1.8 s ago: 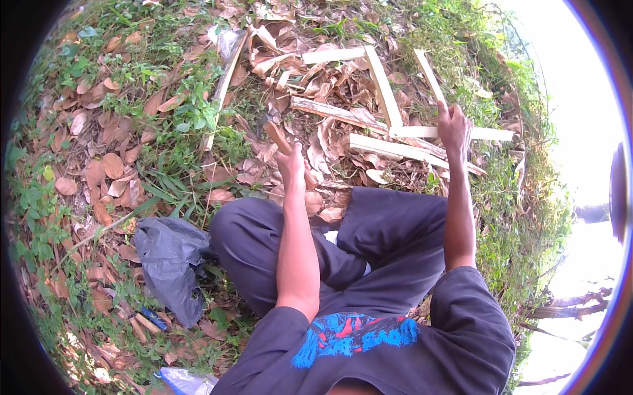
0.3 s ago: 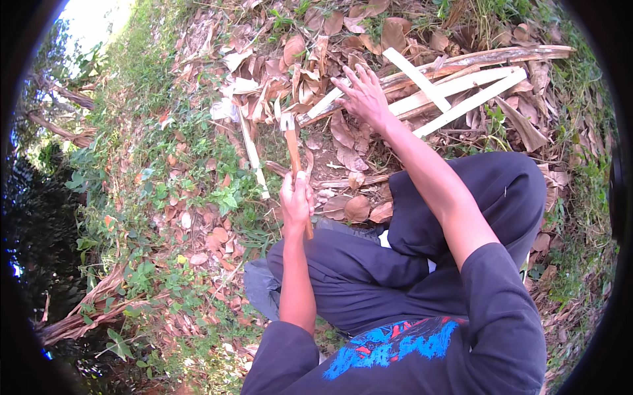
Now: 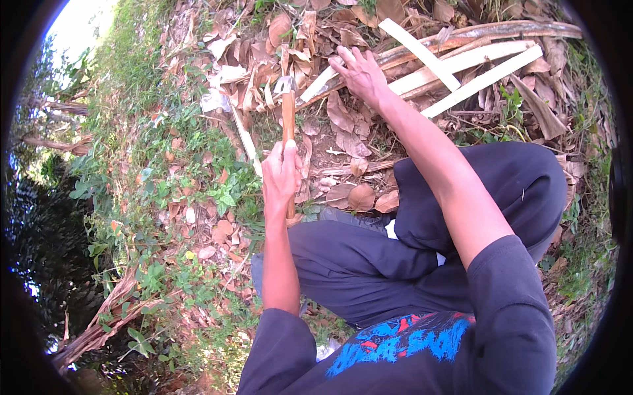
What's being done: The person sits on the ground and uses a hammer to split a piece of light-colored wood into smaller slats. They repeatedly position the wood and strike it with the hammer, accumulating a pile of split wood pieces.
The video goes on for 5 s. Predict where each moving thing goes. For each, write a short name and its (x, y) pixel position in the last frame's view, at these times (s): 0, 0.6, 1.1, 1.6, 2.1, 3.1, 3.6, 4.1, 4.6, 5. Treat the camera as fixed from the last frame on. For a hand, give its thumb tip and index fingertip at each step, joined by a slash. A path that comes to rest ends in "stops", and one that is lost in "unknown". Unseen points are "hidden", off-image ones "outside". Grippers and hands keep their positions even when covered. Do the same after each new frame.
claw hammer with wooden handle: (289, 133) (291, 116) (269, 96) (290, 123) (275, 97) (285, 148) (284, 150) (293, 150) (301, 148) (285, 139)
frame of joined pale wooden slats: (398, 87) (391, 87) (391, 87) (391, 87) (395, 85) (391, 90) (387, 93) stops
left hand: (290, 144)/(296, 156) (288, 125)/(292, 133) (275, 114)/(287, 121) (283, 122)/(287, 131) (271, 104)/(282, 116) (284, 154)/(298, 157) (282, 155)/(297, 157) (290, 154)/(303, 158) (308, 151)/(310, 160) (284, 144)/(297, 151)

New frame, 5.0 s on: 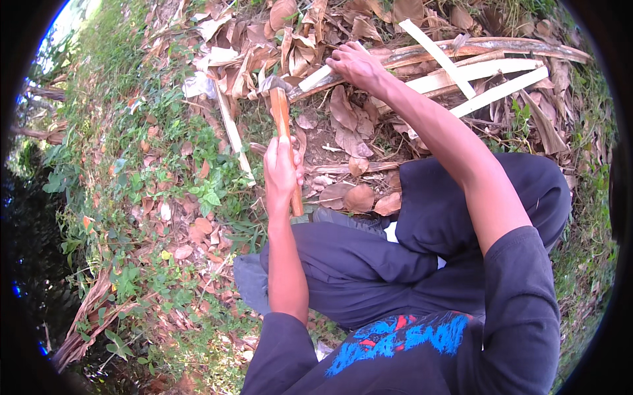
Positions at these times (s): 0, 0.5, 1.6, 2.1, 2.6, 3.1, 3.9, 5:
claw hammer with wooden handle: (283, 130) (272, 98) (294, 111) (248, 97) (265, 103) (270, 108) (270, 152) (289, 129)
frame of joined pale wooden slats: (392, 87) (387, 88) (382, 90) (387, 87) (384, 90) (384, 90) (410, 84) (399, 81)
left hand: (282, 136)/(295, 144) (270, 106)/(286, 114) (292, 109)/(302, 117) (247, 101)/(266, 103) (270, 108)/(283, 115) (269, 104)/(281, 110) (267, 156)/(283, 156) (291, 132)/(300, 137)
right hand: (336, 65)/(332, 63) (336, 67)/(331, 61) (336, 73)/(330, 67) (340, 74)/(332, 66) (334, 77)/(334, 73) (338, 75)/(334, 68) (345, 54)/(341, 42) (340, 86)/(335, 64)

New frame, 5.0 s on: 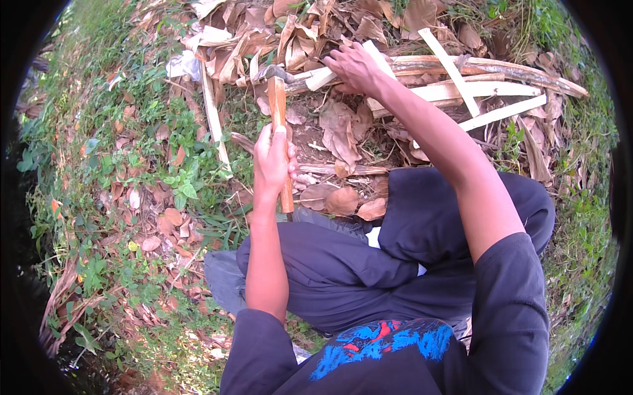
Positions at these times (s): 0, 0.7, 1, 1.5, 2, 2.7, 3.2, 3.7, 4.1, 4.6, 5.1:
claw hammer with wooden handle: (279, 122) (295, 108) (269, 110) (302, 118) (271, 114) (277, 123) (315, 134) (300, 110) (274, 111) (306, 101) (304, 121)
left hand: (281, 127)/(290, 132) (294, 112)/(301, 117) (275, 118)/(289, 116) (298, 120)/(307, 121) (282, 121)/(293, 117) (280, 130)/(292, 135) (317, 138)/(327, 138) (303, 113)/(313, 119) (290, 113)/(300, 115) (312, 104)/(321, 107) (306, 120)/(312, 125)
right hand: (334, 85)/(333, 61) (330, 85)/(331, 64) (331, 82)/(334, 66) (333, 84)/(334, 63) (334, 82)/(335, 63) (336, 86)/(335, 63) (341, 50)/(362, 30) (348, 48)/(358, 28) (349, 47)/(358, 26) (351, 47)/(359, 25) (351, 50)/(355, 29)

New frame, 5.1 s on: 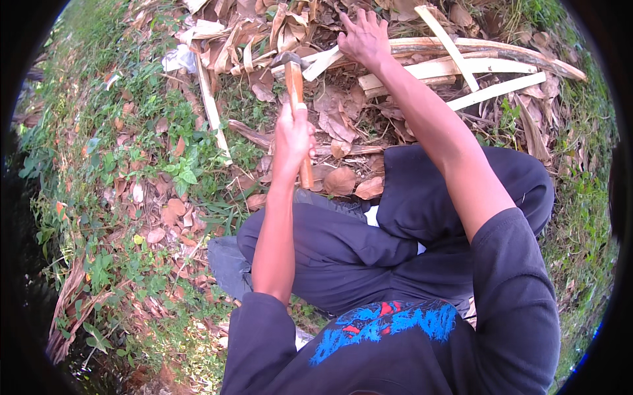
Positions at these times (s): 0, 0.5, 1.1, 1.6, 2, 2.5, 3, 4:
claw hammer with wooden handle: (297, 104) (282, 94) (299, 97) (271, 121) (304, 151) stops
frame of joined pale wooden slats: (396, 69) (392, 69) (390, 69) (391, 66) (402, 71) (427, 101) (420, 107) (433, 113)
left hand: (299, 102)/(305, 107) (294, 97)/(303, 102) (293, 98)/(302, 100) (281, 131)/(266, 131) (274, 106)/(230, 72) (302, 124)/(299, 112) (365, 167)/(344, 164) (459, 125)/(453, 93)
right hand: (342, 33)/(346, 13) (346, 31)/(346, 12) (343, 33)/(346, 14) (363, 43)/(367, 33) (384, 37)/(390, 4) (462, 97)/(528, 69) (447, 81)/(490, 55) (462, 83)/(476, 61)

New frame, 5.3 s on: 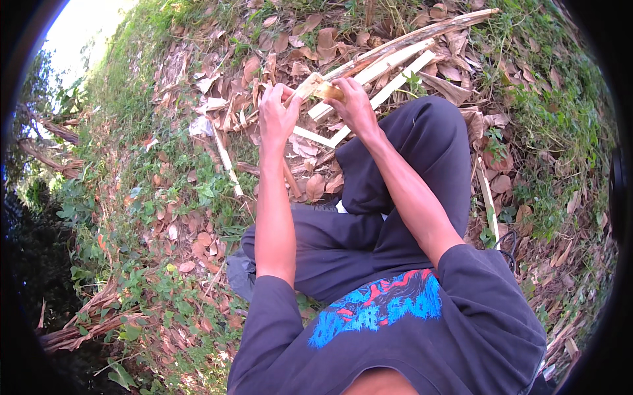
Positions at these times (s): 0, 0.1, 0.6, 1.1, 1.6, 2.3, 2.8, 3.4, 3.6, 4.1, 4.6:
frame of joined pale wooden slats: (318, 114) (318, 115) (317, 119) (305, 114) (300, 129) (304, 130) (303, 122) (252, 44) (268, 48) (252, 108) (244, 138)
left hand: (297, 96)/(292, 96) (298, 99)/(293, 98) (298, 98)/(296, 96) (287, 95)/(283, 95) (284, 113)/(282, 110) (288, 119)/(276, 108) (274, 160)/(270, 162) (289, 125)/(267, 113) (282, 128)/(265, 117) (243, 158)/(233, 139) (181, 134)/(205, 127)
right hand: (328, 101)/(334, 84) (326, 102)/(333, 86) (320, 104)/(328, 95) (308, 102)/(318, 94) (308, 112)/(299, 98) (304, 103)/(302, 100) (302, 90)/(303, 92) outside (345, 9)/(319, 11) (277, 127)/(268, 96) (260, 143)/(257, 131)

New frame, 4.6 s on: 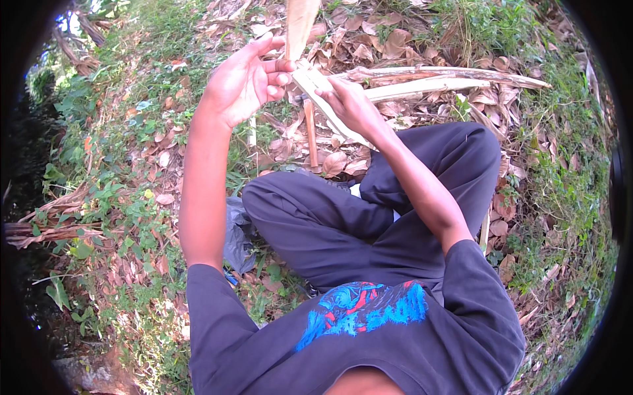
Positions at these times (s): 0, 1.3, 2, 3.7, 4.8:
claw hammer with wooden handle: (311, 128) (311, 128) (311, 118) (256, 103) (292, 88)
frame of joined pale wooden slats: (313, 79) (388, 70) (348, 80) (323, 91) (328, 90)
left hand: (260, 41)/(286, 47) (382, 68)/(393, 64) (322, 140)/(312, 137) (263, 135)/(262, 144) (296, 120)/(288, 113)
right hand: (319, 93)/(319, 82) (405, 79)/(415, 79) (397, 83)/(393, 66) (357, 94)/(354, 88) (353, 84)/(355, 87)

